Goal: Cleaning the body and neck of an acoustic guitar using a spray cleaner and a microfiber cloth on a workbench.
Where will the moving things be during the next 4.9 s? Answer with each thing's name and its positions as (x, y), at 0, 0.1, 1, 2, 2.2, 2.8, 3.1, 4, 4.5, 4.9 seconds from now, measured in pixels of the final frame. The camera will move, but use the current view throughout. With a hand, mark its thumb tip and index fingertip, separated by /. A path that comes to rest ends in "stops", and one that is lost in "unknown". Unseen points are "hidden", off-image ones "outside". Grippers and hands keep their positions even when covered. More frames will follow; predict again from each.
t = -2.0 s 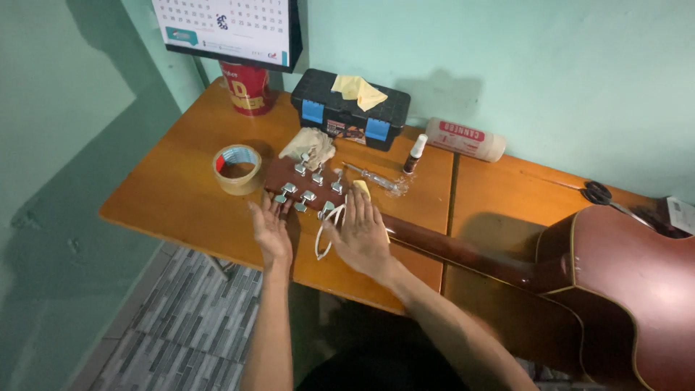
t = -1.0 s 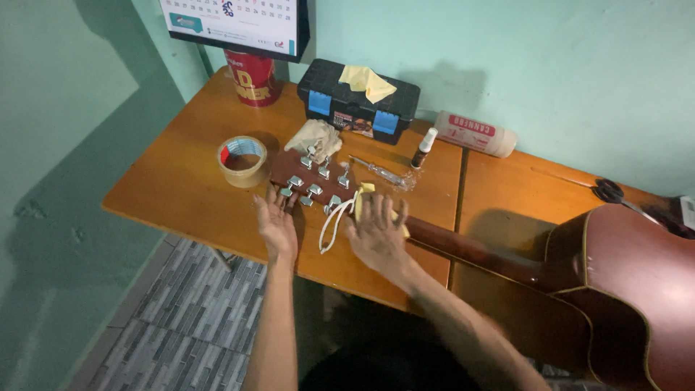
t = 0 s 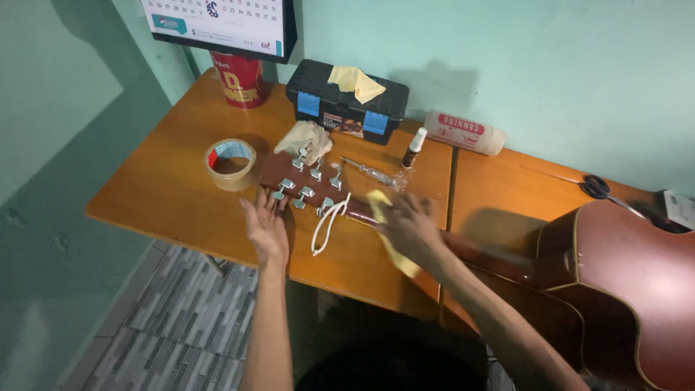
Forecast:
yellow microfiber cloth: (391, 232) (434, 246) (433, 226) (483, 244) (518, 263) (520, 266) (475, 249) (444, 242) (552, 267) (579, 255)
left hand: (235, 204)/(258, 179) (236, 200)/(260, 176) (239, 202)/(262, 176) (238, 200)/(265, 184) (240, 205)/(252, 187) (437, 233)/(436, 212) (406, 248)/(423, 222) (398, 252)/(388, 220) (412, 254)/(403, 227) (414, 254)/(404, 226)
right hand: (367, 225)/(374, 197) (427, 239)/(434, 216) (432, 251)/(426, 238) (422, 265)/(447, 225) (455, 270)/(482, 237) (465, 271)/(490, 239) (428, 253)/(440, 229) (394, 250)/(402, 213) (491, 290)/(522, 241) (502, 251)/(546, 223)

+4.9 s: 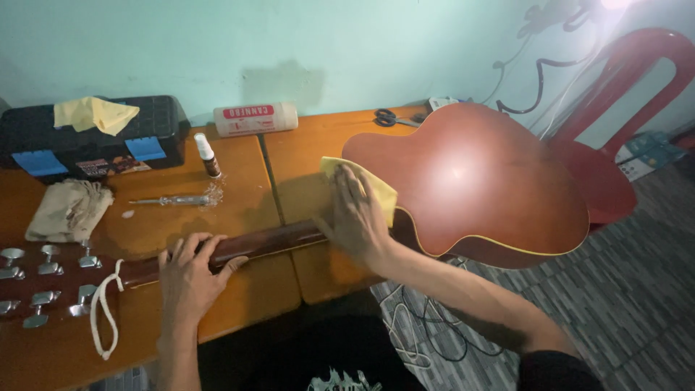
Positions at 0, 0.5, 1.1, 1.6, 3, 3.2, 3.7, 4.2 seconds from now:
yellow microfiber cloth: (366, 187) (366, 213) (373, 185) (395, 183) (337, 186) (325, 200) (284, 170) (275, 177)
small spray bottle with white top: (207, 155) (207, 155) (207, 155) (207, 155) (207, 155) (207, 155) (207, 155) (215, 123)
left hand: (246, 260)/(224, 239) (245, 260)/(223, 239) (243, 259)/(224, 239) (235, 264)/(220, 243) (245, 245)/(230, 221) (315, 216)/(309, 178) (258, 181)/(259, 158) (221, 170)/(245, 160)
right hand: (313, 215)/(332, 173) (333, 269)/(349, 219) (340, 220)/(349, 177) (374, 213)/(377, 179) (347, 219)/(327, 191) (338, 210)/(332, 195) (204, 157)/(234, 116) (207, 125)/(211, 125)

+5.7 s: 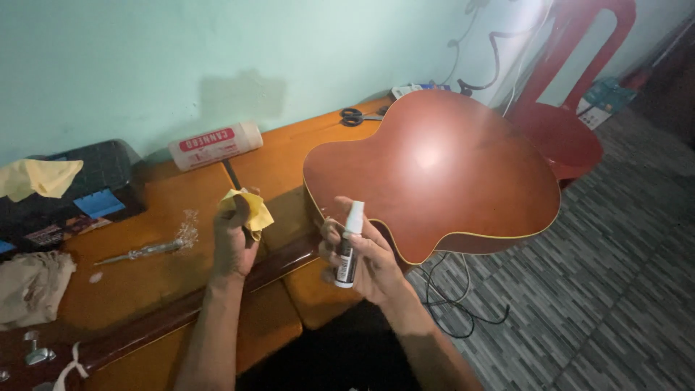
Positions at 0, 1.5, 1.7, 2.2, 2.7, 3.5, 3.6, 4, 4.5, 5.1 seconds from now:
yellow microfiber cloth: (249, 212) (263, 210) (262, 209) (262, 210) (262, 213) (263, 210) (263, 211) (261, 212) (255, 216) (261, 217)
small spray bottle with white top: (350, 245) (419, 192) (416, 195) (417, 193) (448, 149) (469, 108) (474, 111) (486, 117) (529, 138) (538, 204)
left hand: (242, 195)/(249, 192) (262, 191)/(269, 199) (262, 190)/(269, 197) (261, 192)/(269, 198) (261, 194)/(267, 204) (263, 194)/(268, 199) (258, 197)/(272, 199) (263, 210)/(270, 200) (253, 201)/(263, 203) (261, 204)/(268, 205)
right hand: (348, 239)/(334, 199) (411, 210)/(404, 171) (409, 210)/(401, 176) (410, 208)/(401, 177) (442, 161)/(440, 134) (470, 119)/(465, 93) (481, 125)/(472, 99) (486, 131)/(485, 106) (522, 151)/(525, 121) (526, 214)/(531, 186)

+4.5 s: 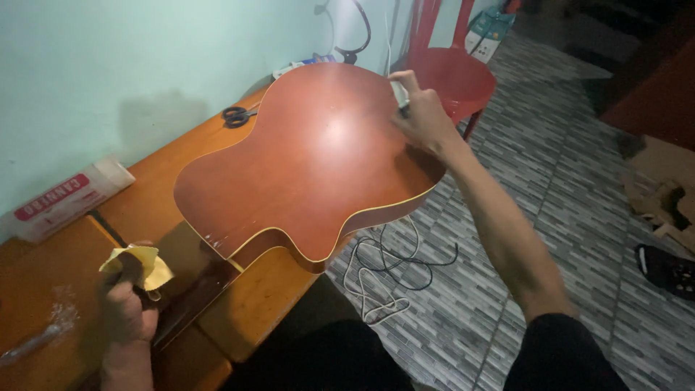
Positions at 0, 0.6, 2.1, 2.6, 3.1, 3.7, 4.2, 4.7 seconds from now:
yellow microfiber cloth: (141, 267) (145, 268) (296, 257) (316, 282) outside outside (157, 309) (292, 228)
small spray bottle with white top: (402, 98) (425, 162) (338, 259) (376, 227) (65, 232) (29, 280) stops
left hand: (130, 252)/(148, 249) (137, 255)/(152, 251) (307, 232)/(313, 241) (326, 274)/(318, 257) outside/(178, 342) outside/(77, 372) (177, 321)/(147, 280) (272, 211)/(263, 203)
right hand: (399, 113)/(392, 82) (417, 175)/(412, 147) (335, 274)/(311, 207) (348, 236)/(342, 187) (59, 259)/(5, 219) (17, 316)/outside (160, 326)/(136, 271) (291, 182)/(297, 195)

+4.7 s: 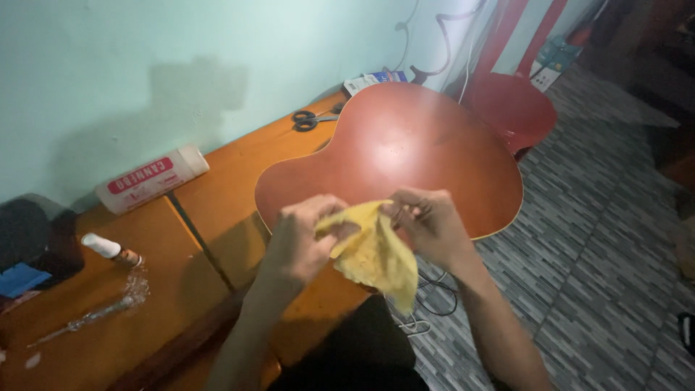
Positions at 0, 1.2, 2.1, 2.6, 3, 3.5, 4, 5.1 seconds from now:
yellow microfiber cloth: (375, 250) (433, 189) (337, 157) (398, 153) (303, 234) (421, 156) (469, 197) (310, 240)
left hand: (356, 229)/(350, 221) (294, 267)/(274, 231) (294, 267)/(287, 268) (298, 267)/(267, 223) (295, 276)/(287, 242) (302, 282)/(287, 286) (302, 281)/(273, 280) (298, 301)/(287, 244)
right hand: (381, 206)/(384, 219) (419, 201)/(432, 166) (322, 172)/(325, 148) (385, 156)/(392, 129) (298, 260)/(278, 223) (407, 162)/(412, 138) (459, 202)/(461, 174) (313, 258)/(289, 226)

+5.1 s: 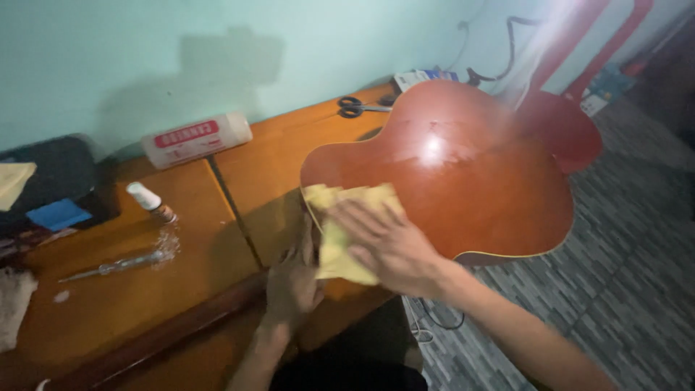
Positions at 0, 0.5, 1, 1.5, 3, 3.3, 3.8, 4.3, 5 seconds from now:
yellow microfiber cloth: (350, 228) (327, 225) (308, 223) (308, 201) (464, 236) (534, 200) (529, 236) (465, 217) (369, 219)
left hand: (320, 288)/(320, 228) (330, 280)/(319, 247) (334, 277)/(325, 243) (320, 257)/(297, 221) (330, 268)/(303, 255) (323, 268)/(289, 242) (401, 316)/(405, 290) (428, 303)/(419, 296) (434, 301)/(413, 304)
right hand: (350, 248)/(331, 210) (319, 241)/(297, 203) (294, 240)/(283, 210) (305, 203)/(293, 165) (459, 249)/(458, 209) (522, 194)/(550, 179) (517, 239)/(524, 208) (456, 229)/(455, 190) (364, 250)/(346, 208)

